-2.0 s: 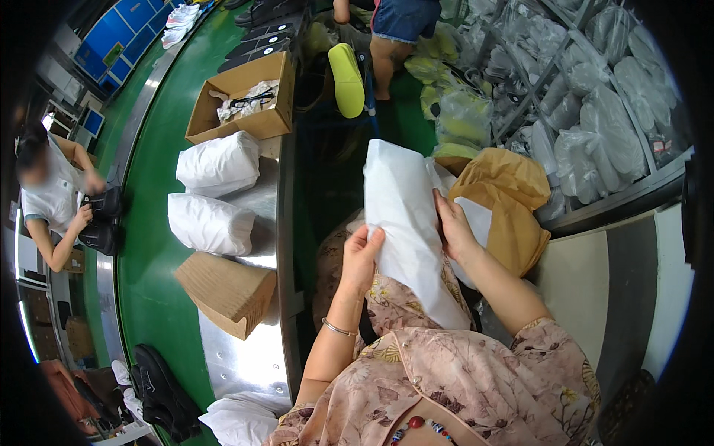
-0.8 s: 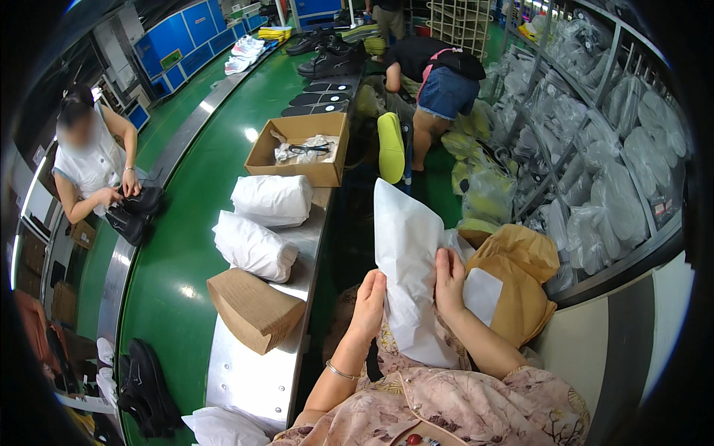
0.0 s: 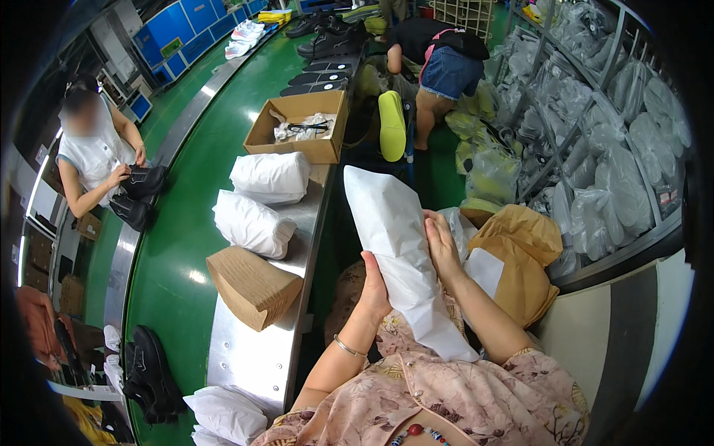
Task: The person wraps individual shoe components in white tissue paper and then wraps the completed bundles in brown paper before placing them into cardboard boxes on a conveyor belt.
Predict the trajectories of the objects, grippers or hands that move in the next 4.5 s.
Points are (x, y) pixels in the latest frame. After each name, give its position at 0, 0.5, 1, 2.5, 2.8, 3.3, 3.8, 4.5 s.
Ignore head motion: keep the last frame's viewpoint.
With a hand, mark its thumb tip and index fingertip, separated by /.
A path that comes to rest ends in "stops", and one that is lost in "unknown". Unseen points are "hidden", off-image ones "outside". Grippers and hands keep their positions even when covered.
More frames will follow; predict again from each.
white tissue-wrapped bundle: (394, 242) (383, 229) (370, 215) (374, 214) (362, 207) (357, 167) (282, 141) (274, 175)
left hand: (364, 249)/(406, 242) (370, 231)/(392, 225) (355, 221)/(384, 206) (392, 246)/(392, 215) (382, 235)/(379, 205) (354, 189)/(311, 176) (231, 125)/(244, 142) (255, 154)/(252, 168)
right hand: (427, 221)/(421, 216) (428, 279)/(422, 225) (418, 239)/(429, 234) (436, 224)/(413, 220) (430, 210)/(409, 207) (388, 211)/(432, 161) (301, 161)/(319, 115) (289, 193)/(307, 149)

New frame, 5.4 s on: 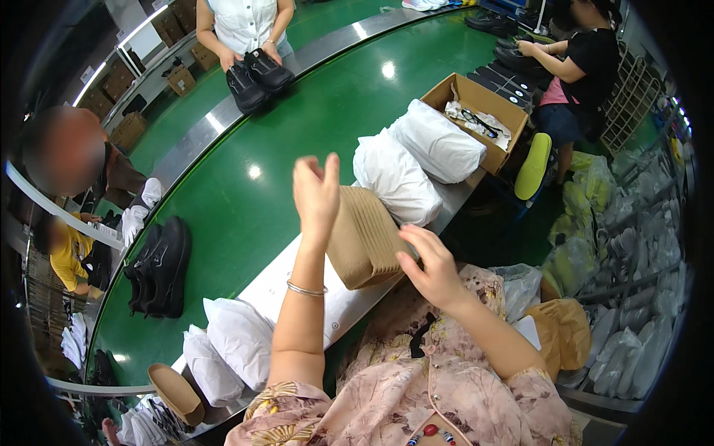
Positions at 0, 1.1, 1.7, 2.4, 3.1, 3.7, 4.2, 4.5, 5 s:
stack of brown cardboard shoe inserts: (366, 236) (359, 242) (395, 256) stops
clear plastic bag of inserts: hidden (486, 429) (486, 429) (486, 439) (514, 436) (496, 443) (484, 435) (479, 435) (484, 438)
left hand: (333, 156)/(318, 164) (327, 205)/(330, 211) (518, 280)/(508, 242) (500, 410)/(498, 407) (554, 414)/(553, 413) (547, 410)/(544, 410) (516, 408)/(514, 400) (512, 398)/(509, 393) (507, 419)/(507, 412)
right hand: (405, 251)/(407, 231) (382, 241)/(390, 232) outside outside (553, 437)/(569, 437) outside outside outside (503, 426)/(510, 421)

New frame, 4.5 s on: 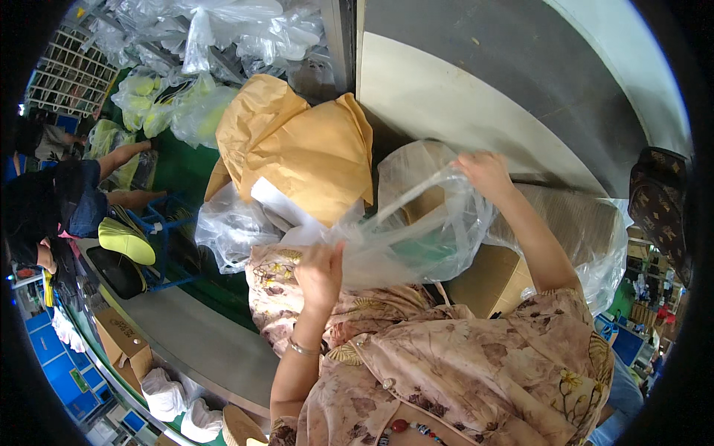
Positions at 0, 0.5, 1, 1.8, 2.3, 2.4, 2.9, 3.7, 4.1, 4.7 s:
clear plastic bag of inserts: (424, 217) (427, 207) (442, 209) (436, 209) (423, 216) (421, 220) (422, 202) (426, 207) (423, 214) (425, 204)
left hand: (342, 242)/(332, 255) (379, 235)/(366, 240) (399, 209)/(401, 203) (425, 226)/(426, 229) (379, 316)/(382, 301) (364, 334)/(366, 319) (364, 201)/(346, 188) (390, 202)/(393, 202) (404, 218)/(406, 227) (386, 251)/(381, 251)
right hand: (457, 166)/(467, 165) (400, 206)/(392, 196) (425, 206)/(419, 200) (408, 185)/(413, 180) (428, 149)/(428, 138) (426, 146)/(428, 133) (401, 141)/(402, 147) (402, 195)/(402, 190) (396, 170)/(405, 178) (412, 144)/(411, 128)

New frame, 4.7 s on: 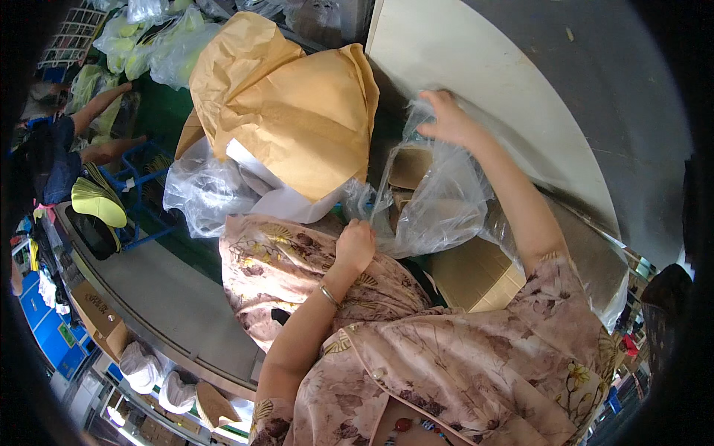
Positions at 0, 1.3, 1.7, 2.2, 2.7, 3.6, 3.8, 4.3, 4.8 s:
clear plastic bag of inserts: (430, 192) (457, 183) (448, 170) (448, 170) hidden hidden hidden hidden hidden
stack of brown cardboard shoe inserts: hidden (428, 224) (426, 219) (433, 218) (400, 212) (206, 400) (264, 445) (272, 421) (274, 428)
left hand: (375, 234)/(369, 233) (391, 237)/(394, 226) (367, 235)/(375, 215) (402, 220)/(392, 206) (369, 215)/(371, 210) outside outside/(270, 442) (301, 420)/(292, 412) (319, 434)/(313, 437)
right hand: (428, 118)/(430, 98) (459, 241)/(457, 223) (449, 216)/(454, 200) (465, 212)/(463, 204) (465, 261)/(483, 195) (183, 422)/(192, 407) outside (285, 440)/(268, 441) (279, 431)/(271, 441)

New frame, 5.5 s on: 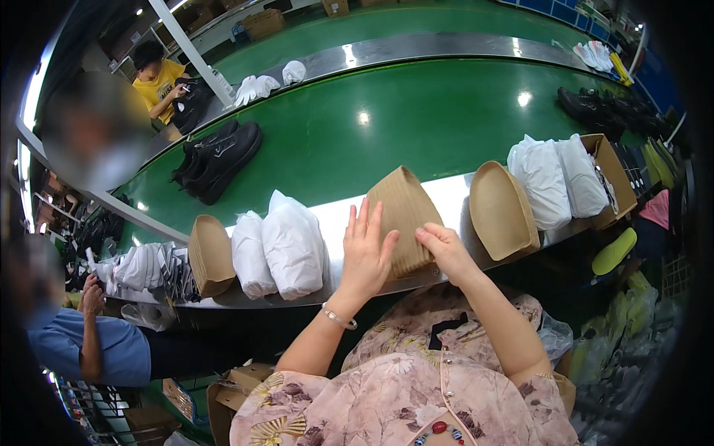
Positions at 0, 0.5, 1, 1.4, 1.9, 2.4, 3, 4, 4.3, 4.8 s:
stack of brown cardboard shoe inserts: (413, 221) (422, 221) (550, 244) (555, 332) (527, 321) (516, 311) (514, 314) stops
short stack of brown cardboard shoe inserts: hidden (385, 226) (400, 232) (404, 221) stops
left hand: (393, 235)/(379, 206) (410, 230)/(397, 200) (410, 229)/(404, 198) (551, 312)/(553, 320) (516, 301)/(519, 307) (505, 289)/(509, 297) (504, 297)/(505, 304) stops
right hand: (421, 230)/(424, 246) (414, 187)/(412, 198) (585, 245)/(576, 234) (577, 337)/(573, 324) (626, 210)/(632, 175) (603, 152)/(599, 143) (607, 164)/(609, 149) (598, 155)/(596, 135) stops

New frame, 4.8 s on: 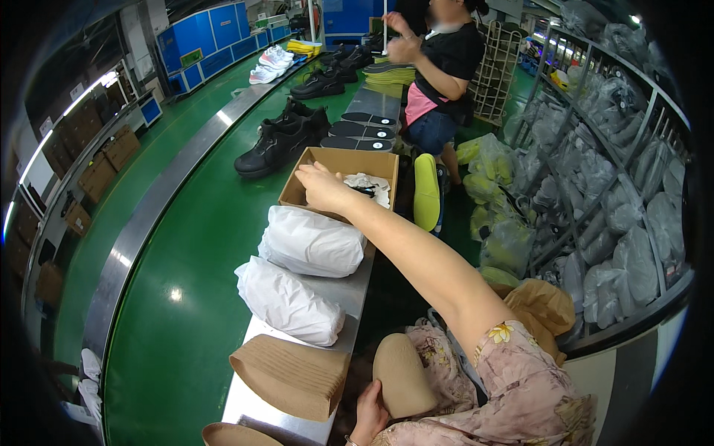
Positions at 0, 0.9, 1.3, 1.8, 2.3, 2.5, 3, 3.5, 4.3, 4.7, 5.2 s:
stack of brown cardboard shoe inserts: (404, 376) (404, 374) (405, 374) (410, 374) (418, 369) (416, 375) (447, 370) (462, 361) (433, 356) (414, 351) hidden
white tissue paper sheet: (494, 354) (494, 354) (494, 354) (494, 354) (494, 354) (494, 354) (495, 354) (487, 359) (465, 349) (444, 374) (438, 376)
left hand: (377, 382)/(385, 377) (380, 381)/(388, 379) (382, 380)/(389, 379) (386, 380)/(396, 378) (389, 376)/(401, 369) (390, 377)/(400, 370) (428, 372)/(434, 370) (445, 362)/(448, 362) (426, 354)/(432, 345) (417, 361)/(419, 348) (413, 368)/(416, 355)
right hand: (311, 191)/(296, 173) (313, 190)/(296, 181) (316, 188)/(298, 180) (349, 184)/(333, 177) (490, 230)/(483, 222) (523, 329)/(520, 326) (464, 373)/(465, 371) (489, 365)/(486, 361) (459, 363)/(460, 350) (439, 373)/(445, 337) (425, 374)/(435, 331)

